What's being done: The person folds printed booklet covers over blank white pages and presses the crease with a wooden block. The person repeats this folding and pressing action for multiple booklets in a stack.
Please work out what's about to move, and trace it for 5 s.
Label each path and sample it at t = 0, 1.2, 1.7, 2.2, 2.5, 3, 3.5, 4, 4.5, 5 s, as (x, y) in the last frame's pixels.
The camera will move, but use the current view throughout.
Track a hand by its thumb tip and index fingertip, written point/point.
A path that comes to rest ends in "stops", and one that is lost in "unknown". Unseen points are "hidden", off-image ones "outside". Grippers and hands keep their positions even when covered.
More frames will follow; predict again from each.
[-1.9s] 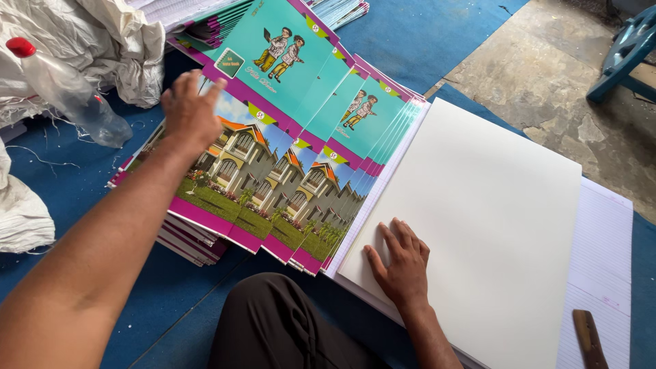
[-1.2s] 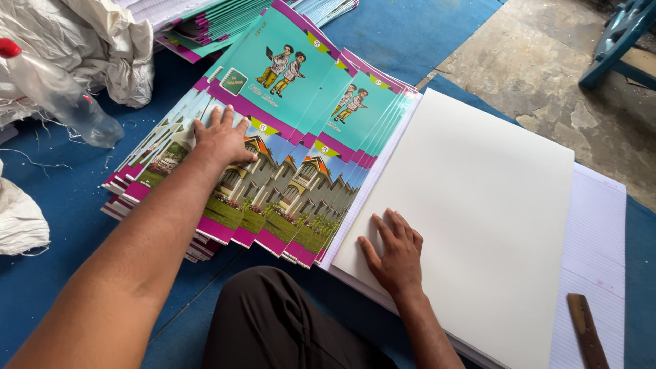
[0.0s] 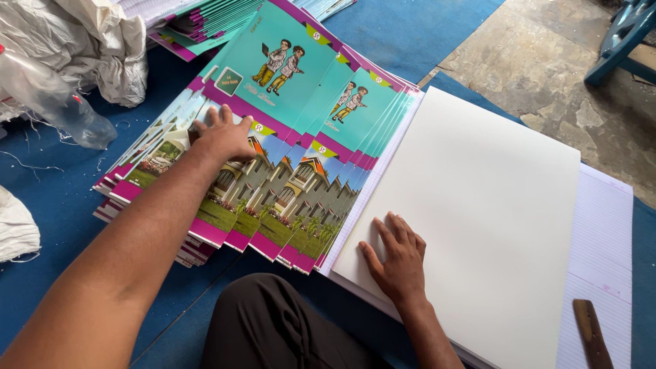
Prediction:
bunch of folded booklet covers: (251, 116) (265, 120) stops
printed booklet cover: (466, 223) (466, 223) (476, 224) (492, 223) (506, 226) (509, 230) (513, 194) (482, 187) (469, 188) (466, 187)
left hand: (254, 157)/(249, 115) (384, 222)/(370, 183) (384, 221)/(373, 186) (394, 189)/(373, 174) (400, 202)/(391, 187) (405, 207)/(406, 203) (431, 202)/(420, 200) (436, 196)/(423, 199) (423, 203)/(403, 187) (405, 193)/(399, 182)
right hand: (363, 247)/(378, 222) (536, 281)/(573, 277) (547, 286)/(571, 292) (600, 289)/(607, 277) (606, 301)/(622, 285) (599, 259)/(591, 237) (478, 241)/(477, 215) (481, 208)/(494, 185) (466, 208)/(494, 175) (457, 207)/(488, 177)

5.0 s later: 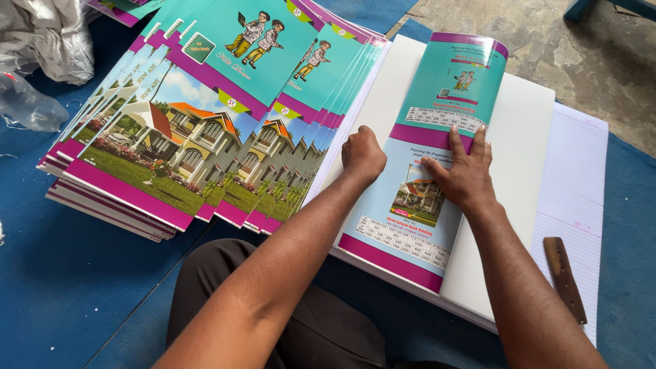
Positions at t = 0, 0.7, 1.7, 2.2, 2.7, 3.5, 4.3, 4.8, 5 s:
wooden block: (565, 280) (565, 280) (565, 280) (565, 280) (569, 267) (469, 197) (490, 113) (505, 87) (508, 82)
left hand: (371, 153)/(365, 142) (394, 167)/(396, 161) (410, 206)/(422, 156) (411, 206)/(422, 154) (410, 206)/(423, 153) (407, 203)/(429, 148) (408, 204)/(428, 150) (407, 201)/(427, 149) (414, 192)/(426, 151)
right hand: (422, 163)/(453, 130) (417, 165)/(447, 135) (444, 171)/(456, 152) (547, 239)/(556, 220) (559, 265)/(566, 258) (471, 205)/(463, 181) (494, 126)/(494, 103) (503, 100)/(513, 82) (504, 95)/(511, 79)

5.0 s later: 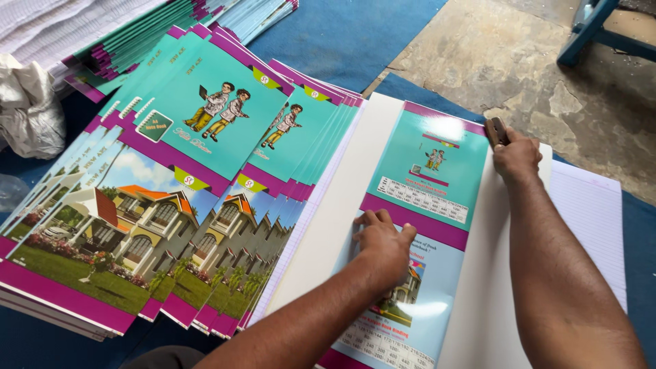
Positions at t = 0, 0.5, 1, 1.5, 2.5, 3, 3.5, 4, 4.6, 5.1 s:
wooden block: (498, 134) (488, 159) (472, 226) (455, 350) outside outside outside stops
printed booklet cover: (415, 222) (417, 223) (412, 219) (413, 222) (413, 222) (415, 232) (415, 233) (387, 216) (293, 173) (254, 166)
left hand: (392, 276)/(405, 224) (387, 287)/(409, 225) (384, 279)/(405, 220) (382, 284)/(401, 218) (386, 267)/(388, 240) (450, 332)/(420, 259) (453, 308)/(444, 308) (400, 241)/(389, 228) (232, 185)/(235, 158) (179, 196)/(176, 167)
right hand: (497, 147)/(503, 129) (491, 170)/(492, 145) (473, 219)/(468, 192) (458, 302)/(447, 272) outside outside/(572, 344) (541, 354)/(571, 337) (500, 350)/(527, 350) (497, 351)/(518, 349) (499, 355)/(520, 356)

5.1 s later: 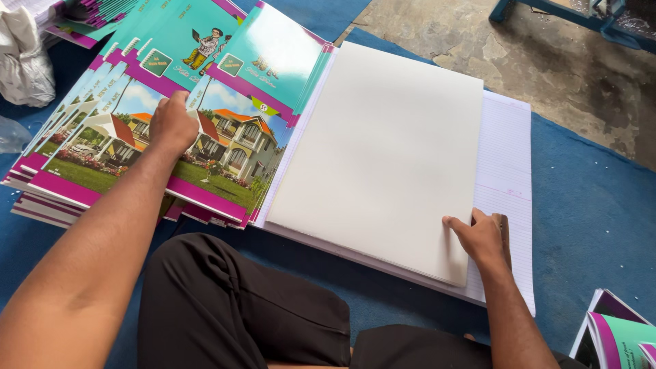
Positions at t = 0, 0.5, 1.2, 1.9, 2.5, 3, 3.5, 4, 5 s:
printed booklet cover: (382, 159) (387, 156) (396, 157) (399, 155) (410, 123) (387, 118) (378, 124) (376, 128) (378, 131)
left hand: (189, 118)/(184, 94) (229, 120)/(227, 101) (311, 149)/(305, 144) (324, 164)/(324, 163) (346, 145)/(338, 153) (354, 150)/(346, 152) (343, 159)/(324, 146) (328, 152)/(325, 144) (370, 175)/(363, 161)
right hand: (444, 221)/(459, 224) (456, 208)/(480, 198) (476, 209)/(492, 193) (475, 173)/(481, 157) (374, 173)/(383, 148) (373, 147)/(379, 125) (379, 142)/(395, 118) (375, 146)/(391, 122) (372, 150)/(387, 129)

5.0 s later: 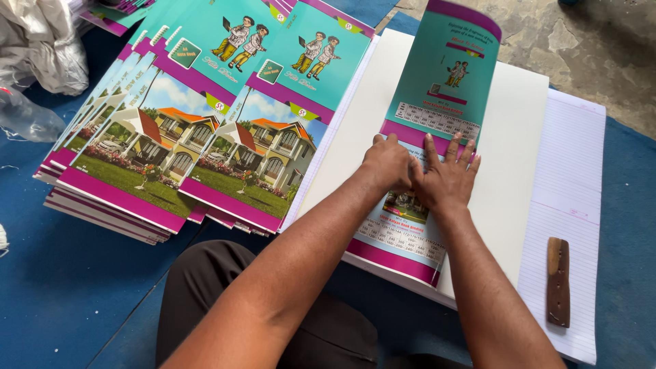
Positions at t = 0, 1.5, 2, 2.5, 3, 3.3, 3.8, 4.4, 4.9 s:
wooden block: (559, 282) (561, 284) (530, 220) (466, 200) (478, 146) (480, 121) (492, 82) (500, 62) (490, 78)
left hand: (407, 186)/(400, 169) (401, 187)/(408, 158) (399, 187)/(408, 156) (395, 186)/(420, 155) (403, 176)/(421, 156) (402, 176)/(418, 156) stops
right hand: (411, 158)/(428, 135) (539, 270)/(565, 257) (516, 225)/(515, 211) (455, 206)/(447, 182) (471, 160)/(468, 138) (475, 135)/(474, 113) (487, 98)/(490, 76) (495, 78)/(502, 64) (486, 94)/(490, 73)

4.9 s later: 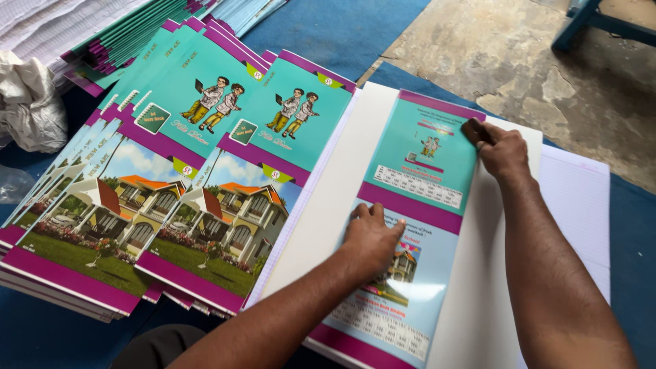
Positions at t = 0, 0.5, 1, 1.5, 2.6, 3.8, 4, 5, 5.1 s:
wooden block: (481, 135) (461, 189) (453, 264) (438, 353) outside outside stops
printed booklet cover: (410, 208) (407, 211) (409, 208) (407, 210) (410, 211) (411, 211) (396, 199) (269, 153) (262, 156)
left hand: (387, 254)/(401, 221) (387, 247)/(401, 223) (373, 260)/(406, 222) (371, 263)/(406, 223) (404, 271)/(403, 247) (431, 264)/(447, 225) (401, 242)/(415, 193) (201, 179)/(211, 156) (193, 181)/(204, 159)
right hand: (480, 146)/(483, 123) (462, 195)/(462, 173) (455, 261)/(442, 235) (443, 340)/(424, 312) (481, 355)/(465, 322) (500, 332)/(518, 325) (497, 332)/(518, 325) (495, 327)/(516, 320) (491, 325)/(517, 320)

